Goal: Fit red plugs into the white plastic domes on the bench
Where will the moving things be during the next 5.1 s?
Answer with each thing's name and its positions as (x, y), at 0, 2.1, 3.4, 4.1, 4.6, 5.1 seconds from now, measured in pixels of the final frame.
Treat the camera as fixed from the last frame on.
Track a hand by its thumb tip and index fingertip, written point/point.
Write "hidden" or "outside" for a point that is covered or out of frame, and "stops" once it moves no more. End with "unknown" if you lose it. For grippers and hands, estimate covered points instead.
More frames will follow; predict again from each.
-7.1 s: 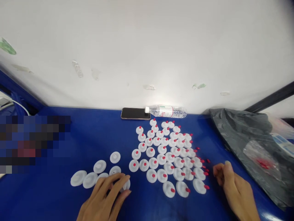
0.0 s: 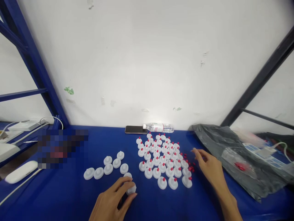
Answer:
white plastic dome: (139, 141) (135, 136) hidden (132, 156) (129, 159) (128, 160)
white plastic dome: (141, 153) (141, 153) (141, 153) (141, 153) (141, 153) (130, 153)
left hand: (131, 190)/(136, 186) (121, 189)/(133, 176) unknown
right hand: (194, 151)/(192, 153) (134, 132)/(140, 137) (177, 125)/(182, 134) (174, 129)/(175, 133) (142, 150)/(140, 150) (137, 153)/(134, 152)

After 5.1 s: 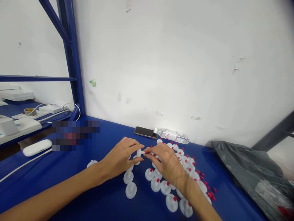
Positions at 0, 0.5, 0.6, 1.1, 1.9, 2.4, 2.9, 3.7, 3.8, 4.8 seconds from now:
left hand: (141, 159)/(145, 149) (144, 161)/(147, 152) (143, 161)/(146, 152) (143, 161)/(146, 153) stops
right hand: (146, 155)/(143, 153) (146, 156)/(147, 158) (146, 157)/(146, 159) (146, 158)/(144, 159) stops

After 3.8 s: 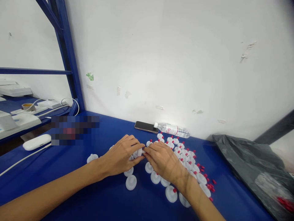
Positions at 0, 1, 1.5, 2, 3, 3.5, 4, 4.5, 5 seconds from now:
white plastic dome: (139, 152) (140, 152) (139, 153) (139, 153) (135, 135) (143, 155) (141, 164) stops
left hand: (142, 157)/(146, 149) (142, 156)/(146, 149) (142, 157)/(145, 150) (142, 157)/(145, 149) (141, 136)/(139, 137) (145, 153)/(147, 154) (141, 161)/(143, 164) (143, 158)/(146, 159) (145, 160)/(151, 146)
right hand: (146, 153)/(144, 154) (146, 154)/(145, 155) (146, 153)/(144, 154) (145, 154)/(144, 154) (201, 132)/(199, 132) (195, 147)/(199, 148) unknown

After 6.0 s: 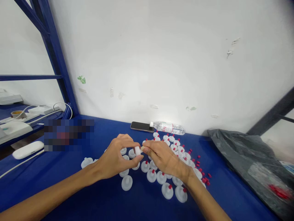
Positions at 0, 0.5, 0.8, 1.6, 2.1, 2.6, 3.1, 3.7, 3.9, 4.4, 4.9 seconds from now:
white plastic dome: (137, 151) (126, 132) (125, 138) (125, 143) stops
white plastic dome: hidden hidden hidden hidden (153, 140) (134, 160) (132, 147) (136, 148) (138, 149) (141, 153) (141, 153)
left hand: (141, 155)/(141, 152) (130, 132)/(132, 131) (131, 139)/(130, 138) (129, 138)/(129, 140) (137, 153)/(140, 137) (134, 161)/(135, 160) (135, 148)/(136, 145) (138, 153)/(142, 140) (139, 155)/(142, 141) (132, 150)/(139, 142) (131, 149)/(139, 144)
right hand: (143, 147)/(147, 158) (186, 125)/(187, 133) (184, 142)/(187, 145) (177, 142)/(190, 150) (157, 135)/(165, 146) (137, 152)/(141, 165) (179, 135)/(184, 140) (143, 147)/(147, 150) (142, 148)/(144, 152) (152, 143)/(157, 149) (148, 149)/(156, 156)

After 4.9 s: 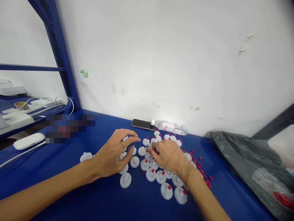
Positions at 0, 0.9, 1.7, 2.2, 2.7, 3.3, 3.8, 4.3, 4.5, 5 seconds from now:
white plastic dome: (142, 151) (142, 151) (142, 151) (142, 151) (142, 151) (142, 151) (142, 151) (142, 151) (141, 153) (135, 157)
white plastic dome: hidden hidden (135, 153) (126, 145) (137, 152) (136, 152) (130, 151) (130, 151) (131, 152) hidden
left hand: (131, 147)/(140, 142) (131, 147)/(141, 143) (140, 158)/(141, 152) (135, 142)/(131, 155) (137, 155)/(142, 148) (140, 160)/(143, 145) (132, 149)/(141, 146) (131, 149)/(141, 146) (137, 157)/(144, 146) (140, 159)/(142, 154)
right hand: (149, 147)/(157, 155) (149, 148)/(157, 156) (142, 149)/(140, 158) (173, 129)/(170, 136) (184, 143)/(185, 147) unknown

